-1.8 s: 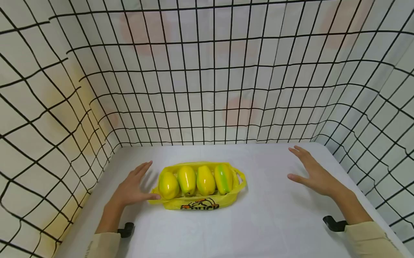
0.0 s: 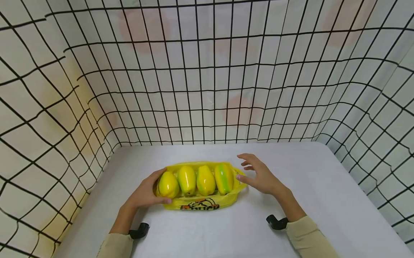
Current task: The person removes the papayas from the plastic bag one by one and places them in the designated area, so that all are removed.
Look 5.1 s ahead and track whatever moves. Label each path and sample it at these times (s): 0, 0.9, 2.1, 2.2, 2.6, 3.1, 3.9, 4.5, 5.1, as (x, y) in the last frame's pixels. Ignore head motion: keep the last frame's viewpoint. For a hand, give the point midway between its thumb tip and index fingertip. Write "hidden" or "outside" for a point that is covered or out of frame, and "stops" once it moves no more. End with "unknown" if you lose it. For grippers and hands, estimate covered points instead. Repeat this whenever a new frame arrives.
yellow-green papaya: (224, 178) (223, 179) (224, 178) (224, 177) (226, 176) (230, 175) (243, 171) (253, 173) (257, 176)
right hand: (239, 166) (224, 174) (225, 176) (225, 175) (228, 174) (232, 172) (246, 169) (255, 169) (260, 172)

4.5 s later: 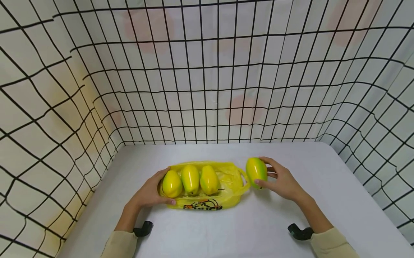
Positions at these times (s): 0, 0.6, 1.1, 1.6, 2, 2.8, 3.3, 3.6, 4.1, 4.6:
yellow-green papaya: (256, 173) (260, 175) (257, 178) (255, 179) (256, 179) (258, 180) (266, 183) stops
right hand: (258, 169) (263, 171) (259, 174) (257, 175) (258, 175) (261, 172) (264, 165) (262, 164) (251, 162) (235, 164)

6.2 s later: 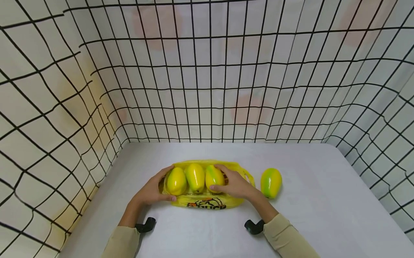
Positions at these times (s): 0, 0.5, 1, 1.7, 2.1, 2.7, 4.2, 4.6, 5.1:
yellow-green papaya: (214, 178) (216, 178) (221, 176) (236, 171) (249, 168) (272, 167) (288, 182) (285, 183) (283, 183)
right hand: (215, 175) (217, 175) (222, 173) (237, 168) (250, 167) (274, 165) (289, 178) (286, 179) (284, 180)

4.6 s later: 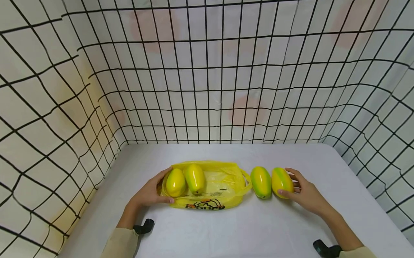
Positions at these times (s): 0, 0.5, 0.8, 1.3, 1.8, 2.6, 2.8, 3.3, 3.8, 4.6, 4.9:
yellow-green papaya: (282, 183) (280, 183) (280, 183) (282, 181) (285, 180) (290, 179) stops
right hand: (283, 179) (281, 179) (281, 179) (282, 178) (283, 178) (288, 176) (289, 175) (292, 170) (278, 163) (245, 162) (235, 163)

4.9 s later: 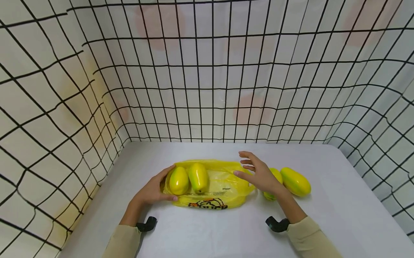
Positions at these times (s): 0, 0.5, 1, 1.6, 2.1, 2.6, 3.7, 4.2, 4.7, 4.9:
yellow-green papaya: (199, 178) (199, 178) (199, 178) (198, 177) (200, 176) (207, 174) (235, 169) (252, 166) (268, 165) (276, 165)
right hand: (239, 163) (221, 166) (208, 169) (199, 172) (200, 172) (207, 170) (236, 166) (254, 163) (270, 161) (278, 160)

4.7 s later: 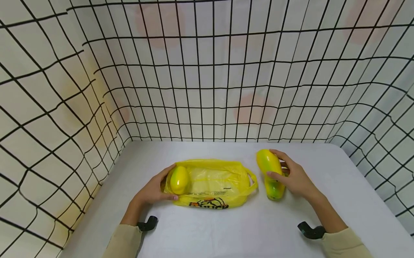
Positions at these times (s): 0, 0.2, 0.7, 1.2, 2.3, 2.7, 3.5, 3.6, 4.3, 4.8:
yellow-green papaya: (269, 164) (277, 164) (300, 164) (316, 164) (314, 178) (311, 181) (313, 183) stops
right hand: (271, 160) (279, 159) (302, 159) (319, 158) (317, 170) (313, 175) (314, 176) (314, 176) (318, 172) (319, 166)

